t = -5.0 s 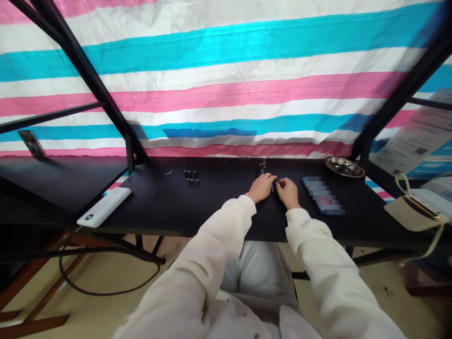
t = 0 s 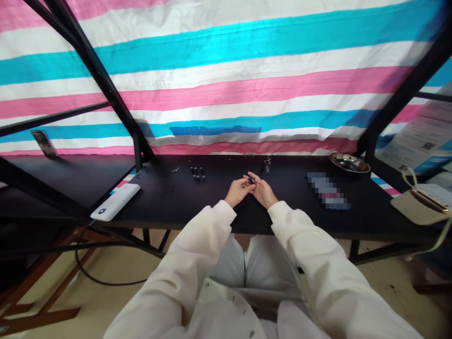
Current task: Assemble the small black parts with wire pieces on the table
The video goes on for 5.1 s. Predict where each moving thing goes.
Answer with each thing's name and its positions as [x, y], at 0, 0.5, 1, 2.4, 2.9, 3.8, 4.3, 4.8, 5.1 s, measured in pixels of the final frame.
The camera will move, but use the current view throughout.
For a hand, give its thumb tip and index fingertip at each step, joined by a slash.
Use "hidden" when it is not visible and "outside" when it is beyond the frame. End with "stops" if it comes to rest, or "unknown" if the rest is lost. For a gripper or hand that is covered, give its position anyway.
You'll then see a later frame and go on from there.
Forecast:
small black cylindrical part: [249, 181] [209, 173] stops
small black cylindrical part: hidden hidden hidden [264, 169] [255, 172] [235, 180] stops
small gray metal insert: hidden hidden hidden [269, 170] [269, 170] [245, 178] stops
left hand: [257, 187]/[254, 187] [214, 176]/[213, 178] [210, 176]/[208, 178] [259, 175]/[264, 163] [259, 170]/[261, 169] [240, 181]/[239, 178] stops
right hand: [256, 179]/[246, 173] [256, 180]/[250, 172] [255, 181]/[250, 174] [265, 172]/[268, 171] [266, 170]/[268, 171] [251, 181]/[249, 182] [252, 181]/[249, 182] [254, 180]/[247, 175] [255, 183]/[245, 176]

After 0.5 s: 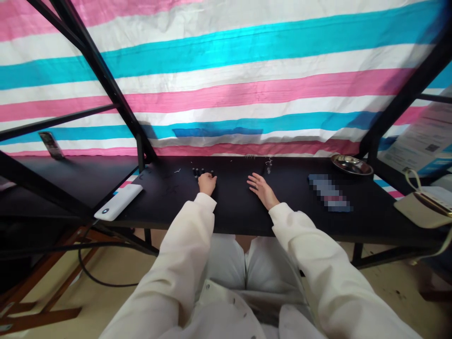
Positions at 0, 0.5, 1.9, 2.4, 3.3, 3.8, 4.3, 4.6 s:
small black cylindrical part: hidden hidden [266, 170] [256, 174] [237, 181] stops
small gray metal insert: hidden hidden [270, 172] [270, 171] [246, 180] stops
left hand: [216, 177]/[214, 179] [212, 177]/[210, 179] [261, 177]/[266, 165] [260, 172]/[262, 170] [242, 182]/[240, 179] stops
right hand: [258, 181]/[251, 173] [256, 183]/[251, 175] [266, 173]/[269, 172] [267, 172]/[269, 172] [252, 182]/[250, 184] [253, 182]/[250, 183] [255, 181]/[248, 176] [256, 184]/[246, 177]

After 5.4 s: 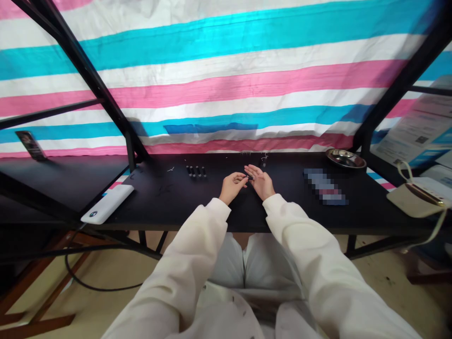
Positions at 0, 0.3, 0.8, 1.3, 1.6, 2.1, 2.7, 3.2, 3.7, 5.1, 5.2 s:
small black cylindrical part: [246, 177] [249, 175] [249, 176] [212, 173] stops
small black cylindrical part: hidden hidden hidden hidden hidden hidden [260, 165] hidden hidden [231, 178] [230, 176]
small gray metal insert: [263, 164] [263, 164] [263, 164] [263, 164] [263, 164] [263, 164] [263, 164] hidden hidden [243, 178] [243, 176]
left hand: [250, 180]/[246, 177] [257, 178]/[253, 176] [257, 179]/[253, 180] [216, 176]/[214, 178] [214, 174]/[211, 176] [213, 175]/[210, 177] [220, 176]/[217, 181] [227, 178]/[224, 184] [229, 179]/[225, 184] [237, 177]/[236, 175] [236, 175]/[234, 174]
right hand: [258, 176]/[250, 166] [260, 173]/[252, 165] [258, 174]/[250, 166] [258, 174]/[252, 166] [256, 176]/[250, 167] [256, 177]/[250, 168] [266, 169]/[269, 165] [257, 166]/[262, 165] [257, 166]/[258, 167] [245, 179]/[244, 178] [247, 178]/[244, 175]

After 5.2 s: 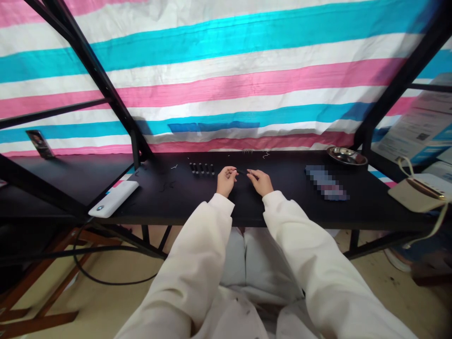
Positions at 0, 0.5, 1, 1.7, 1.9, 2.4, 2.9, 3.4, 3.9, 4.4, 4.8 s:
small black cylindrical part: [232, 173] [233, 171] [234, 172] [246, 175] [248, 175] [247, 175] [239, 174] [219, 168] stops
left hand: [237, 171]/[235, 170] [237, 169]/[234, 168] [240, 171]/[237, 170] [243, 176]/[241, 174] [243, 176]/[241, 174] [243, 175]/[241, 173] [246, 175]/[243, 176] [223, 172]/[220, 172] [221, 172]/[220, 173] [228, 175]/[226, 181] [230, 175]/[228, 181]
right hand: [248, 174]/[246, 171] [248, 175]/[246, 171] [251, 175]/[249, 171] [250, 177]/[247, 170] [250, 178]/[246, 170] [248, 179]/[245, 173] [246, 178]/[244, 176] [246, 180]/[243, 174] [247, 180]/[243, 174] [249, 179]/[245, 178] [247, 182]/[244, 182]

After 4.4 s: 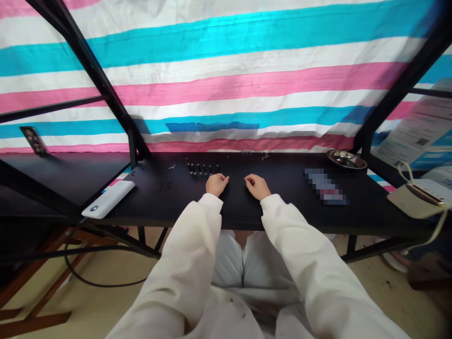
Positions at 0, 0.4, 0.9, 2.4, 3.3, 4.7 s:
small black cylindrical part: [218, 169] [218, 169] [218, 169] [239, 177] stops
left hand: [227, 177]/[225, 182] [229, 177]/[227, 183] [229, 176]/[227, 183] [237, 177]/[235, 174] [237, 175]/[235, 178] [240, 179]/[237, 180]

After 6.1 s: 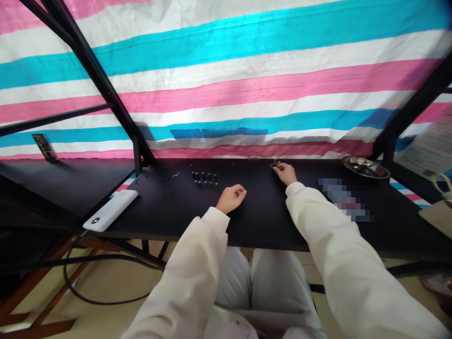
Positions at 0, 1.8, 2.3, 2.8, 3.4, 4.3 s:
small black cylindrical part: [215, 179] [215, 179] [215, 179] [215, 179] [215, 179] [241, 181]
left hand: [246, 192]/[245, 195] [225, 265]/[221, 274] [183, 283]/[181, 284] [190, 268]/[188, 270] [212, 186]/[213, 189] [241, 178]/[239, 180]
right hand: [274, 168]/[275, 168] [317, 202]/[317, 199] [340, 301]/[340, 291] unknown

